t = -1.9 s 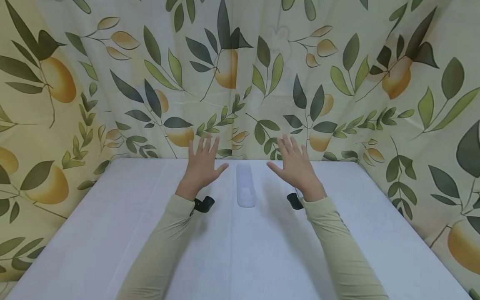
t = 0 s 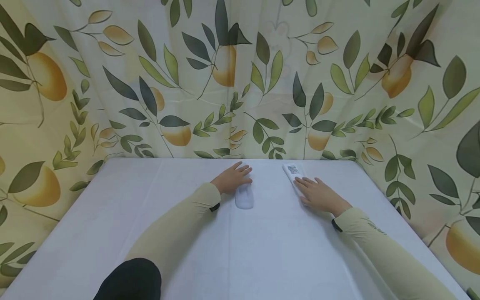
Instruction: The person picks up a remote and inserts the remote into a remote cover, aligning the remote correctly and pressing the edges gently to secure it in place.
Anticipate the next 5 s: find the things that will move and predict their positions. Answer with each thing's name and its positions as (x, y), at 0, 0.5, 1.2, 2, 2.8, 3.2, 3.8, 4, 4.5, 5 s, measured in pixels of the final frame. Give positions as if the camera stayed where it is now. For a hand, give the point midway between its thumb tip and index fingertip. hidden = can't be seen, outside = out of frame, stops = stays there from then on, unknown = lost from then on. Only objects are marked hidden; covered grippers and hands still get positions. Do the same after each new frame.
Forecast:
white remote control: (299, 182) (298, 182) (299, 183) (300, 172) (278, 184) (269, 191) (265, 194) (267, 195) (267, 202) (267, 203)
translucent remote cover: (244, 187) (241, 193) (236, 196) (233, 198) (231, 198) (232, 199) (230, 199) (230, 199) (230, 200) (235, 199)
left hand: (253, 182) (248, 191) (245, 194) (241, 197) (239, 198) (240, 198) (239, 198) (239, 198) (240, 195) (247, 193)
right hand: (305, 189) (303, 186) (304, 183) (311, 175) (289, 185) (279, 192) (274, 194) (277, 196) (278, 204) (278, 206)

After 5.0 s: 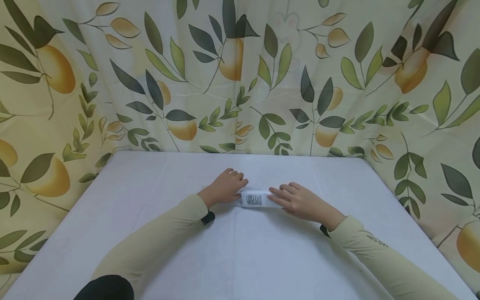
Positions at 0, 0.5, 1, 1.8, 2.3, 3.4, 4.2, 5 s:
white remote control: (273, 200) (274, 200) (272, 199) (266, 200) (267, 200) (260, 192) (262, 189) (264, 179)
translucent remote cover: (240, 195) (239, 196) (240, 196) (232, 195) (233, 197) (230, 188) (232, 184) (235, 172)
left hand: (252, 189) (250, 187) (250, 186) (245, 195) (244, 195) (249, 187) (247, 172) (253, 172)
right hand: (283, 202) (284, 203) (281, 200) (276, 203) (277, 203) (272, 197) (273, 194) (277, 185)

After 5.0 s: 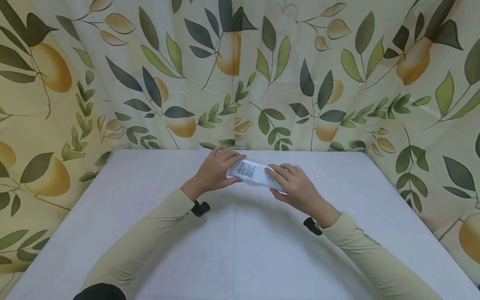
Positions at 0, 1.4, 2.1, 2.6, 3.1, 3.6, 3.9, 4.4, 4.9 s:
white remote control: (264, 176) (256, 150) (254, 150) (256, 150) (256, 154) (258, 166) (255, 171) stops
translucent remote cover: (234, 168) (224, 123) (224, 125) (228, 121) (227, 135) (227, 157) (225, 162) (225, 163) (231, 168)
left hand: (252, 169) (249, 153) (251, 157) (254, 157) (251, 160) (255, 151) (253, 154) stops
right hand: (277, 181) (274, 159) (271, 159) (271, 158) (273, 160) (277, 168) (273, 175) (271, 175) (275, 171)

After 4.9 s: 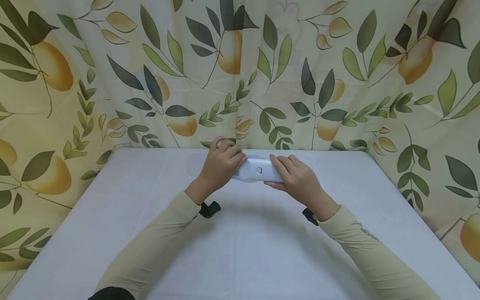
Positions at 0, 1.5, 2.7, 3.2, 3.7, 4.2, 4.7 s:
white remote control: (256, 169) (258, 144) (257, 148) (256, 148) (255, 151) (254, 160) (255, 167)
translucent remote cover: (233, 167) (232, 123) (240, 137) (240, 138) (244, 144) (245, 158) (243, 164)
left hand: (252, 156) (253, 151) (262, 163) (266, 163) (264, 168) (260, 159) (259, 165)
right hand: (276, 170) (279, 155) (281, 159) (279, 159) (279, 162) (279, 167) (282, 172)

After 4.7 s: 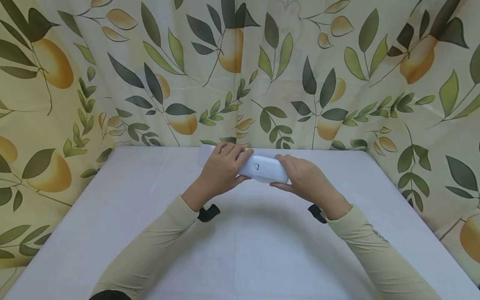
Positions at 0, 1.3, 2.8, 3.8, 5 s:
white remote control: (255, 166) (254, 156) (258, 145) (254, 137) (256, 140)
translucent remote cover: (244, 163) (247, 156) (253, 140) (251, 131) (255, 138)
left hand: (259, 164) (256, 153) (249, 144) (254, 149) (260, 163)
right hand: (282, 172) (289, 162) (288, 164) (277, 160) (277, 162)

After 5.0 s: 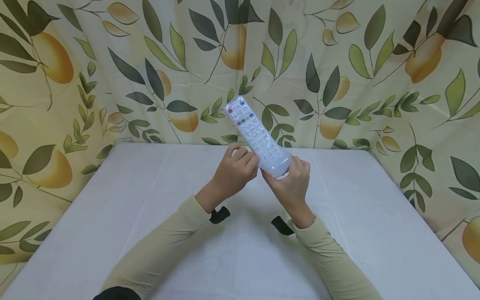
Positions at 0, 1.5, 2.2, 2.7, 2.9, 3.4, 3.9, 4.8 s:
white remote control: (258, 138) (246, 163) (258, 129) (256, 129) (256, 141) (254, 153) (252, 155) (249, 172)
translucent remote cover: (257, 137) (245, 163) (257, 128) (255, 129) (255, 141) (254, 153) (251, 155) (248, 173)
left hand: (263, 162) (252, 152) (260, 145) (266, 152) (267, 162) (273, 180) (264, 171) (256, 174)
right hand: (279, 161) (281, 179) (287, 153) (284, 153) (283, 160) (280, 166) (282, 165) (283, 183)

